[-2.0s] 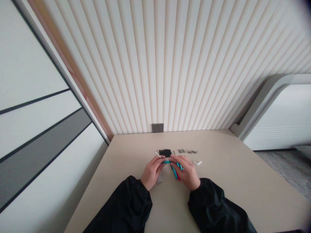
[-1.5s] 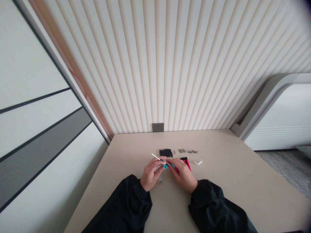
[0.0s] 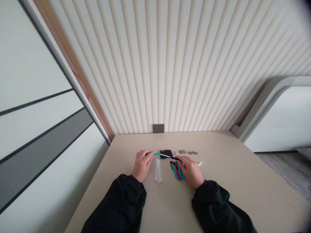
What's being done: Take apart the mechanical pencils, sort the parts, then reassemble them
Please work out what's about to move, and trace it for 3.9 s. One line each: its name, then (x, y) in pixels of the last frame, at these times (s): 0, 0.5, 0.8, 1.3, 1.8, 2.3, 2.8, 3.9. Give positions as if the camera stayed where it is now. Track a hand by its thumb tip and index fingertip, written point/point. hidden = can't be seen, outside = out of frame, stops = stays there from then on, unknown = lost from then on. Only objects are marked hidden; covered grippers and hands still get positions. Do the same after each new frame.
teal mechanical pencil barrel: (156, 154) (157, 155) (160, 159) (162, 163) stops
left hand: (152, 157)/(156, 152) (153, 157)/(157, 153) (156, 160)/(160, 156) (160, 165)/(162, 162) (160, 166)/(162, 163) (161, 166)/(160, 161) stops
right hand: (179, 161)/(175, 157) (179, 161)/(175, 157) (179, 161)/(174, 158) (178, 163)/(172, 160) (178, 162)/(174, 162) (178, 160)/(180, 170) (176, 162)/(175, 166) (176, 163)/(175, 162)

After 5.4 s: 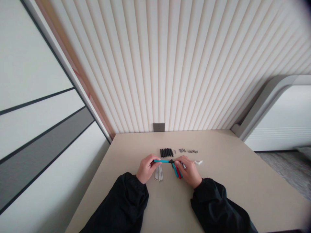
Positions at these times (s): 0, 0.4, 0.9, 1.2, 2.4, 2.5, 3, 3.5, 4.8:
teal mechanical pencil barrel: (161, 161) (162, 162) (164, 157) (179, 141) (178, 155) (177, 154) (174, 156) (172, 155) (222, 136)
left hand: (160, 162)/(160, 161) (161, 163)/(161, 162) (160, 160)/(157, 150) (157, 157)/(159, 156) (161, 162)/(164, 161) (162, 163)/(164, 162) (167, 168)/(165, 168) (168, 168)/(166, 167) (162, 163)/(161, 167)
right hand: (176, 162)/(174, 164) (176, 163)/(174, 166) (172, 161)/(167, 155) (176, 147)/(173, 147) (179, 148)/(178, 162) (179, 149)/(178, 162) (178, 149)/(173, 163) (177, 149)/(172, 160) (223, 139)/(223, 138)

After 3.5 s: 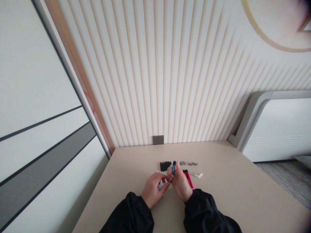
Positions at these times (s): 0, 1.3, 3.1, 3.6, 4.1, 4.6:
teal mechanical pencil barrel: (173, 168) (221, 147) hidden (220, 144) stops
left hand: (170, 183)/(168, 182) (164, 177)/(163, 182) (156, 171)/(156, 176) (160, 175)/(160, 178) (163, 183)/(164, 180) (163, 183)/(164, 181)
right hand: (178, 162)/(173, 173) (222, 150)/(222, 149) unknown

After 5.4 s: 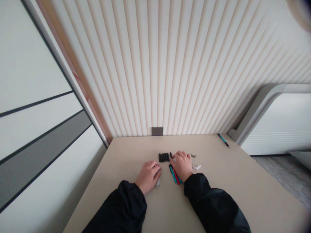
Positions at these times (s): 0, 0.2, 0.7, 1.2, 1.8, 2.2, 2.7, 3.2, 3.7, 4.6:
black pencil grip: (171, 155) (171, 155) (168, 155) (163, 167) (157, 161) (161, 166) stops
left hand: (160, 171)/(162, 172) (160, 171)/(161, 172) (160, 170)/(162, 167) (162, 170)/(163, 170) (157, 163)/(157, 160) (161, 167)/(160, 166) (161, 170)/(163, 167) stops
right hand: (172, 158)/(173, 159) (173, 157)/(173, 159) (172, 158)/(171, 160) (165, 170)/(163, 171) (166, 169)/(164, 168) (165, 169)/(163, 168) (165, 170)/(165, 172) (172, 162)/(170, 164) (174, 157)/(175, 160) (175, 157)/(176, 160)

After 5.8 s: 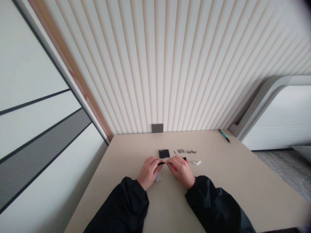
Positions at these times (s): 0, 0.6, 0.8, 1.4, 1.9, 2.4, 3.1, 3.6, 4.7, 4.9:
black pencil grip: (161, 164) (156, 159) (156, 159) (157, 159) (159, 161) (159, 162) (160, 162) stops
white lead tube: hidden (160, 171) (160, 171) (160, 170) (163, 169) (165, 169) (167, 159) (174, 154) (171, 162) (173, 160)
left hand: (162, 166)/(163, 163) (157, 162)/(159, 159) (157, 162)/(158, 158) (158, 162)/(159, 159) (159, 164)/(161, 160) (159, 164)/(162, 161) (162, 165)/(163, 163) (164, 166)/(164, 164) stops
right hand: (168, 164)/(166, 165) (164, 170)/(160, 170) (160, 177)/(158, 176) (161, 175)/(160, 174) (164, 172)/(167, 174) (168, 169)/(169, 173) (171, 161)/(170, 163) (173, 157)/(171, 157) (169, 163)/(166, 164) (171, 162)/(167, 162)

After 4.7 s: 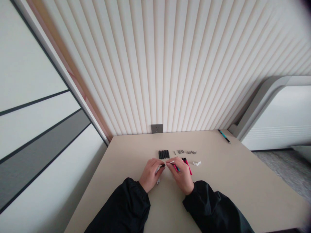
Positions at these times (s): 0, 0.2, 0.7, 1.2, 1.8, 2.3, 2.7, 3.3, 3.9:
white lead tube: (172, 162) (173, 161) (168, 163) (167, 165) (166, 165) (169, 162) (170, 162) (167, 164) (159, 161)
right hand: (169, 164)/(166, 165) (171, 163)/(167, 162) (167, 166)/(164, 162) (167, 166)/(165, 166) (166, 166)/(164, 166) (169, 163)/(167, 165) (170, 164)/(168, 165) (167, 165)/(164, 164) (186, 151)/(183, 149)

